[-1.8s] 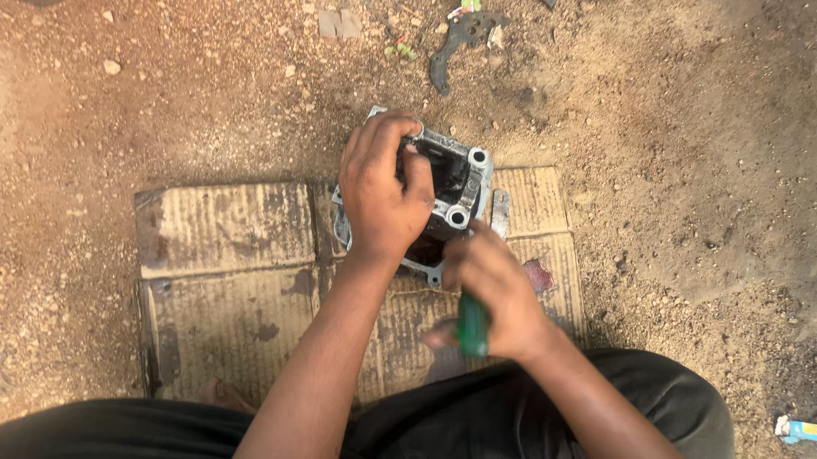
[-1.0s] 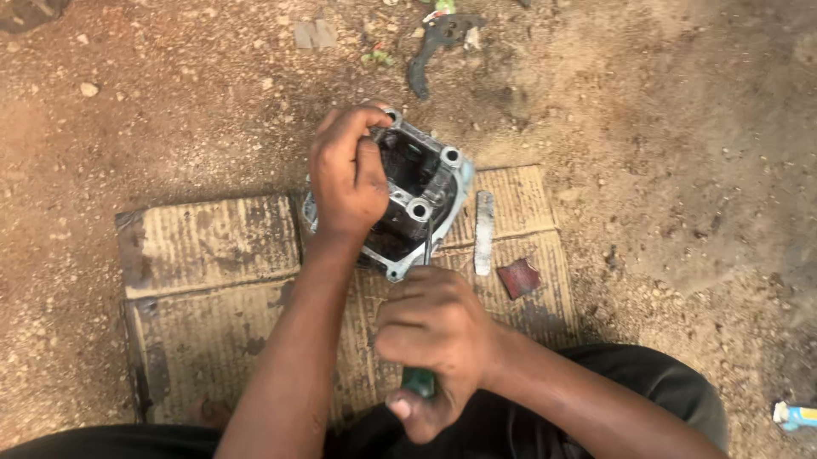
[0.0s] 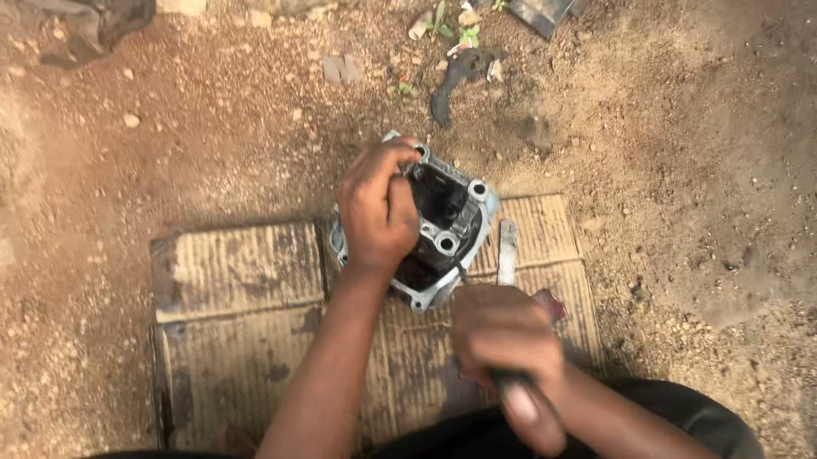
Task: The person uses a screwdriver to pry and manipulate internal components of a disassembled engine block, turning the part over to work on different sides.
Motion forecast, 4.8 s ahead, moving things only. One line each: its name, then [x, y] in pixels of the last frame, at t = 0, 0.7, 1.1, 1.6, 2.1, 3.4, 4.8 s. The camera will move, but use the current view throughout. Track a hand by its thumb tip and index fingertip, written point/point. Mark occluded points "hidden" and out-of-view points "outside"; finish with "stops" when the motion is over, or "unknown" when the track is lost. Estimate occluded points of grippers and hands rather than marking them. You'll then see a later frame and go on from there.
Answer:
metal engine cylinder head: [417, 223] [420, 231] [423, 233] [418, 230] [418, 220] [448, 235] [454, 234]
green-handled screwdriver: [486, 331] [484, 337] [483, 342] [483, 346] [487, 355] [650, 432] [522, 308]
left hand: [394, 175]/[410, 156] [400, 186]/[414, 166] [401, 186]/[415, 155] [396, 184]/[410, 163] [395, 170]/[412, 151] [474, 205]/[499, 175] [469, 212]/[495, 166]
right hand: [499, 401]/[497, 379] [466, 390]/[480, 358] [480, 405]/[476, 381] [488, 411]/[482, 380] [512, 432]/[508, 394] [597, 409]/[594, 389] [512, 363]/[511, 361]

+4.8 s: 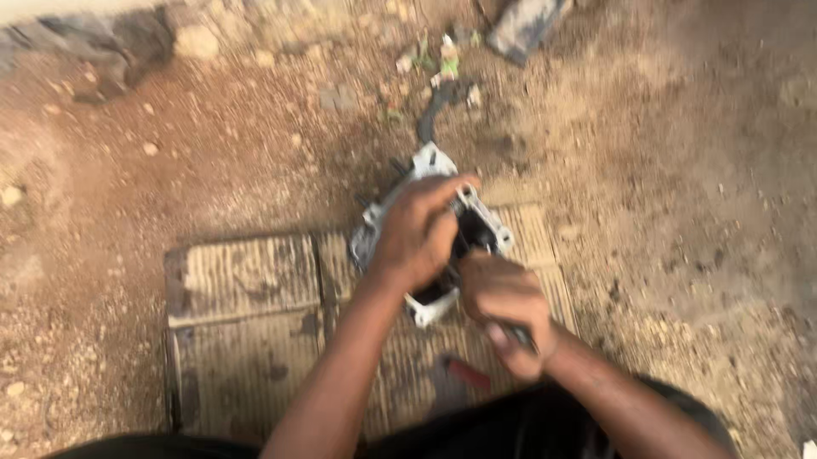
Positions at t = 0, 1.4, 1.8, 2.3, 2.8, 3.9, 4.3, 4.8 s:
green-handled screwdriver: [492, 300] [471, 287] [480, 292] [484, 298] [497, 280] [496, 261] [487, 261] [488, 249]
left hand: [445, 218]/[468, 179] [432, 208]/[458, 178] [437, 211]/[463, 181] [432, 210]/[461, 180] [428, 204]/[454, 175] [420, 198]/[451, 174] stops
right hand: [483, 348]/[483, 348] [485, 353]/[493, 329] [478, 348]/[483, 330] [485, 341]/[482, 334] [509, 317]/[495, 297] [504, 296]/[496, 263] stops

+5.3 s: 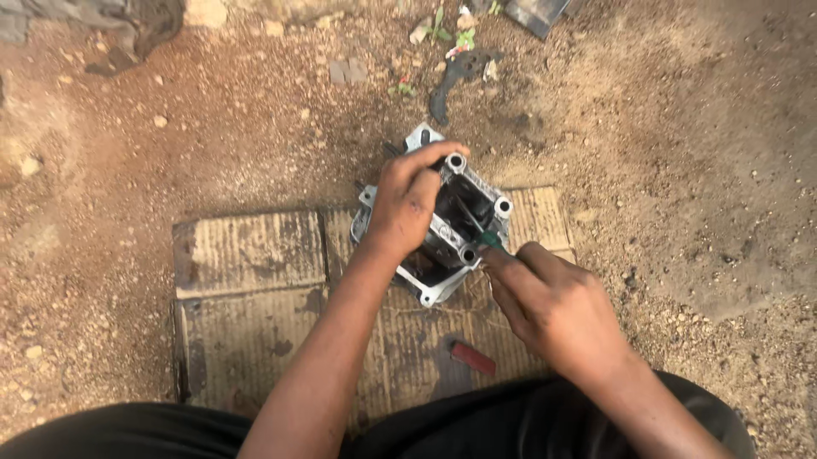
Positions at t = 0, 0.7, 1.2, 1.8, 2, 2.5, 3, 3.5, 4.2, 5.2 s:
metal engine cylinder head: [431, 218] [427, 221] [430, 221] [436, 222] [436, 218] [433, 221] [433, 219] [436, 228] [439, 236] [440, 235]
green-handled screwdriver: [492, 241] [503, 209] [503, 214] [508, 246] [512, 246] [494, 232] [489, 239] [509, 253] [521, 235] [492, 262]
right hand: [500, 285]/[491, 250] [510, 225]/[524, 217] [516, 225]/[543, 228] [501, 256]/[531, 265] [505, 262]/[534, 264] [506, 246]/[529, 258] [492, 250]/[514, 260] [509, 248]/[531, 266] [506, 241]/[538, 240] [495, 263]/[511, 283]

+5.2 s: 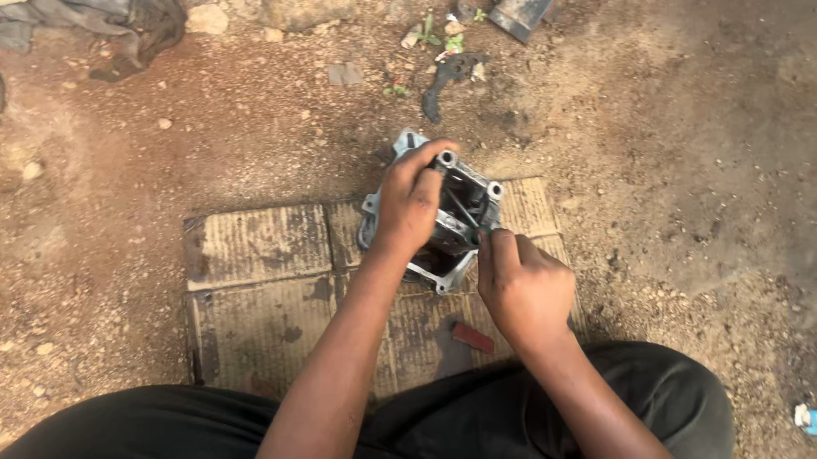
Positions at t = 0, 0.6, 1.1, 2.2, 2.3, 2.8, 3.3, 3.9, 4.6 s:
metal engine cylinder head: [431, 214] [435, 219] [429, 222] [432, 214] [432, 214] [434, 215] [463, 209] [466, 179] [462, 183]
green-handled screwdriver: [480, 235] [491, 238] [491, 211] [554, 208] [569, 195] [569, 188] [558, 186] [585, 179] [602, 179]
left hand: [432, 171]/[452, 145] [426, 176]/[445, 150] [409, 176]/[437, 154] [369, 106]/[382, 102] [338, 150]/[314, 89] [447, 251]/[420, 145] [489, 225]/[468, 139] [472, 190]/[544, 176] [460, 214]/[498, 155]
right hand: [483, 236]/[498, 253] [518, 231]/[517, 237] [499, 198]/[514, 203] [596, 203]/[588, 212] [607, 193]/[599, 201] [590, 188]/[591, 194] [577, 190]/[578, 194] [605, 183]/[599, 188] [624, 186]/[611, 189]

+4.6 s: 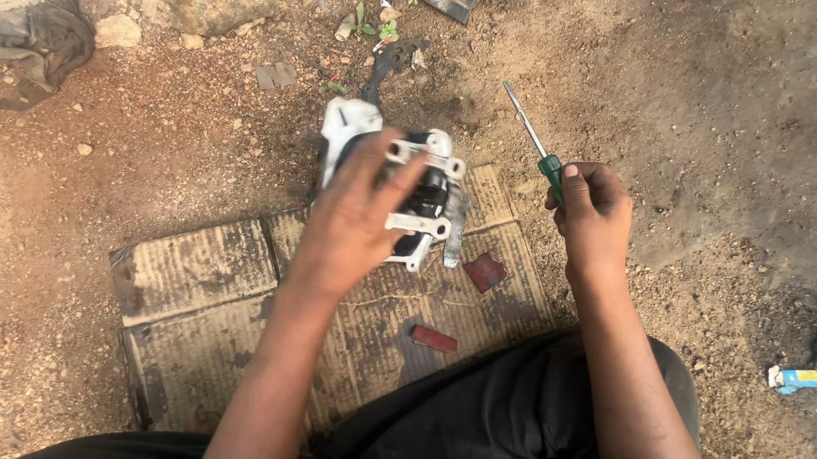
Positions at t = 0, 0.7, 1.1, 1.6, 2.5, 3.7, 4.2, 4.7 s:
metal engine cylinder head: [389, 185] [379, 205] [376, 162] [381, 167] [378, 262] [392, 199] [392, 190] [399, 194]
green-handled screwdriver: [549, 164] [554, 169] [543, 168] [518, 188] hidden [579, 204] [516, 206] [518, 216]
left hand: [400, 215]/[425, 151] [352, 168]/[288, 149] [344, 126]/[295, 128] [350, 133]/[322, 115] [293, 219]/[302, 194] [404, 179]/[390, 128] [388, 149]/[384, 105] [411, 128]/[390, 97]
right hand: [571, 170]/[560, 174] [572, 179]/[564, 180] [556, 178]/[553, 178] [543, 179]/[552, 169] [429, 243]/[433, 204] [684, 156]/[613, 199] [609, 175]/[572, 203] [609, 184]/[569, 199]

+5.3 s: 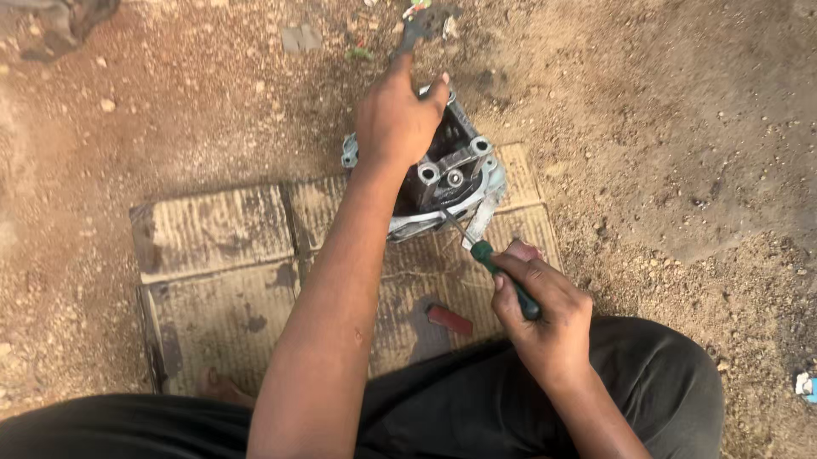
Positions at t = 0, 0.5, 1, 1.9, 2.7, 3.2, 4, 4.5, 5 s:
green-handled screwdriver: [484, 254] [485, 253] [475, 249] [479, 252] [478, 259] [461, 239] [463, 258] [464, 245] [466, 242]
left hand: [443, 80]/[406, 48] [444, 86]/[417, 70] [445, 83]/[424, 75] [447, 91]/[424, 101] [447, 84]/[424, 96] [441, 92]/[423, 106] [448, 84]/[413, 54] [445, 90]/[414, 75] [450, 96]/[418, 86]
right hand: [499, 279]/[497, 259] [491, 283]/[502, 249] [482, 286]/[481, 242] [487, 280]/[482, 239] [481, 292]/[480, 248] [464, 268]/[469, 222] [465, 292]/[462, 244] [467, 278]/[467, 236] [472, 272]/[471, 226]

